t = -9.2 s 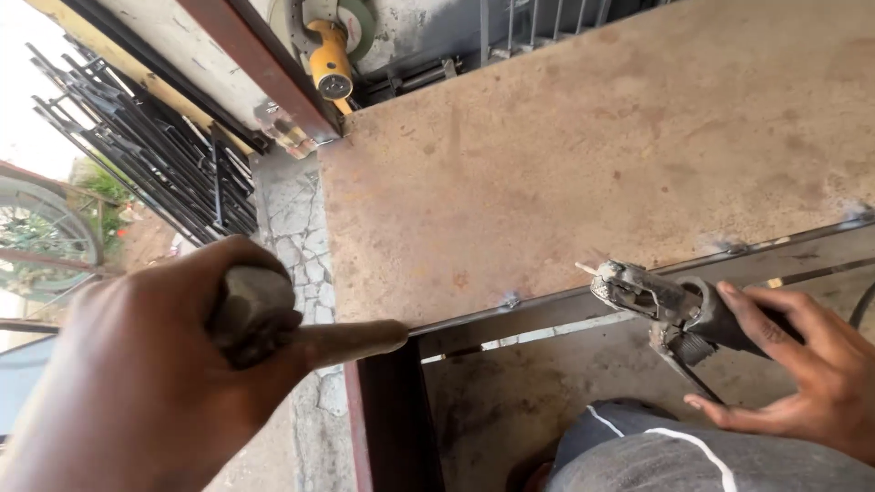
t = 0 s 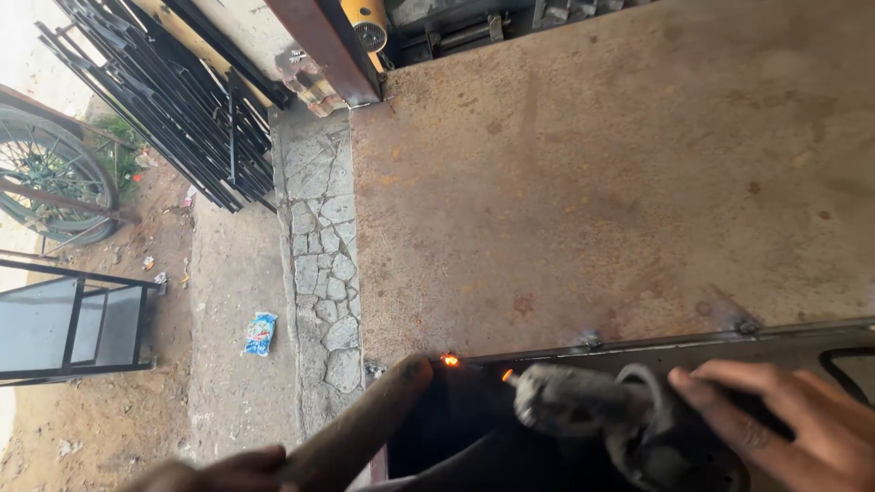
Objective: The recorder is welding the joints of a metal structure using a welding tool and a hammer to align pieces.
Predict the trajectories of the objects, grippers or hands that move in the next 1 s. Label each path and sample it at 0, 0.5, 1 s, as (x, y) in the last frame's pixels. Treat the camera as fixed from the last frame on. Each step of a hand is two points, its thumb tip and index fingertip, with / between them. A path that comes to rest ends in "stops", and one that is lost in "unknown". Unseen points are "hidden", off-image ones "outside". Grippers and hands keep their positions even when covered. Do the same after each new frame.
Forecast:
hammer with wooden handle: (335, 444) (53, 360) (387, 459)
welding electrode holder: (643, 417) (773, 329) outside
left hand: (178, 450)/(159, 416) (102, 379)/(59, 302) (330, 465)/(305, 433)

